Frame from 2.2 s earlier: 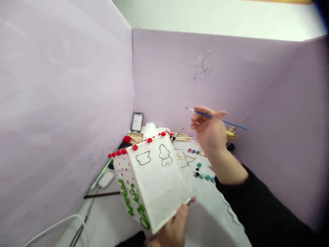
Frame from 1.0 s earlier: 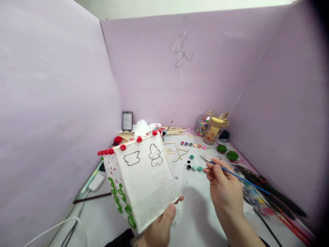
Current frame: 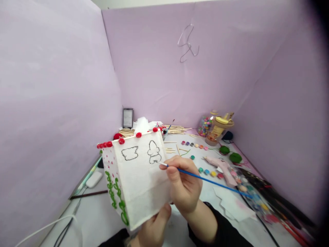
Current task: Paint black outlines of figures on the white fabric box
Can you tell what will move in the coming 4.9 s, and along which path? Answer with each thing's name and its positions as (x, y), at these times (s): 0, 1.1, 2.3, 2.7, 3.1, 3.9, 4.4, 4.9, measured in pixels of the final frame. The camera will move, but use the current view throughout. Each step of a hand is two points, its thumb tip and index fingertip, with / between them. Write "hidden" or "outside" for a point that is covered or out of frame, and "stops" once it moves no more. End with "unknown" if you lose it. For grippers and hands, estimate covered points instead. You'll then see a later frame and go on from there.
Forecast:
thin blue paintbrush: (205, 180) (208, 190) (208, 189) (207, 191) (205, 191) (204, 190) stops
left hand: (165, 202)/(172, 203) (170, 204)/(175, 190) (169, 205)/(173, 194) (171, 205)/(174, 193) (170, 203)/(175, 194) (170, 203)/(176, 194) (168, 204)/(173, 194) (169, 204)/(173, 194)
right hand: (168, 166)/(167, 170) (163, 163)/(164, 169) (166, 162)/(164, 168) (165, 163)/(163, 167) (164, 162)/(161, 168) (163, 163)/(160, 168) (161, 163)/(159, 171) (163, 163)/(162, 171)

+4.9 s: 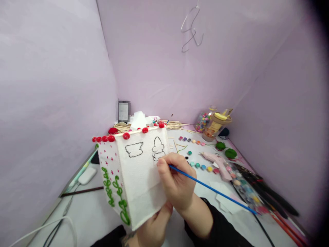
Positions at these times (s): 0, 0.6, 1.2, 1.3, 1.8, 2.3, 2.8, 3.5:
thin blue paintbrush: (207, 186) (209, 185) (210, 187) (209, 186) (205, 186) (204, 186) (206, 186) (217, 178)
right hand: (163, 160)/(161, 168) (165, 158)/(164, 166) (166, 157)/(165, 164) (165, 157)/(164, 164) (163, 158)/(161, 165) (161, 160)/(159, 168) (161, 161)/(160, 170) (172, 155)/(171, 165)

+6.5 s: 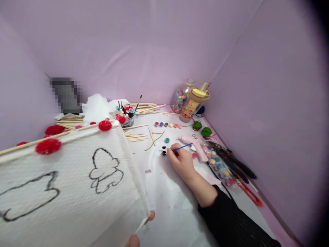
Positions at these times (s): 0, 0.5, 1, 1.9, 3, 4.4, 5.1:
white fabric box with red pompoms: hidden hidden (92, 198) (98, 194) stops
thin blue paintbrush: (179, 148) (179, 147) (210, 149) outside outside outside outside
right hand: (168, 149)/(170, 153) (168, 149)/(170, 154) (192, 145)/(193, 150) (112, 205)/(100, 230) (108, 204)/(97, 225) (101, 210)/(89, 239) (106, 206)/(97, 237)

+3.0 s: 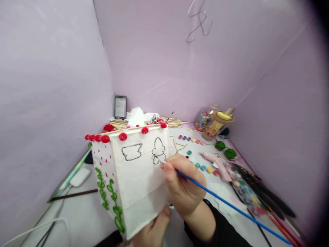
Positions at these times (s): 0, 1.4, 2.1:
left hand: (163, 206)/(165, 196) (161, 204)/(162, 190) (162, 205)/(163, 194)

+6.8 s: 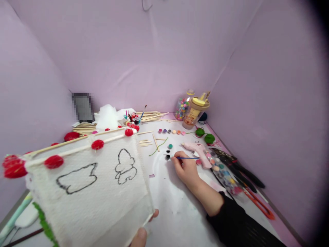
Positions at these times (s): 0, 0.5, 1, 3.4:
thin blue paintbrush: (185, 158) (219, 167) (191, 194) (181, 195)
right hand: (173, 157)/(173, 160) (191, 157)/(186, 154) (135, 179)/(130, 189) (129, 177)/(120, 186)

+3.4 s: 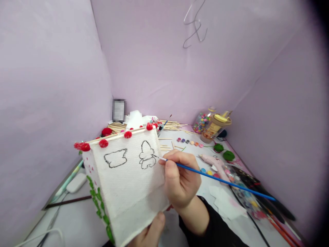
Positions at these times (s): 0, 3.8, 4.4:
thin blue paintbrush: (212, 177) (219, 187) (208, 184)
left hand: (155, 213)/(159, 208) (155, 214)/(154, 200) (155, 214)/(156, 195)
right hand: (168, 161)/(165, 164) (164, 161)/(163, 161) (158, 161)/(153, 167)

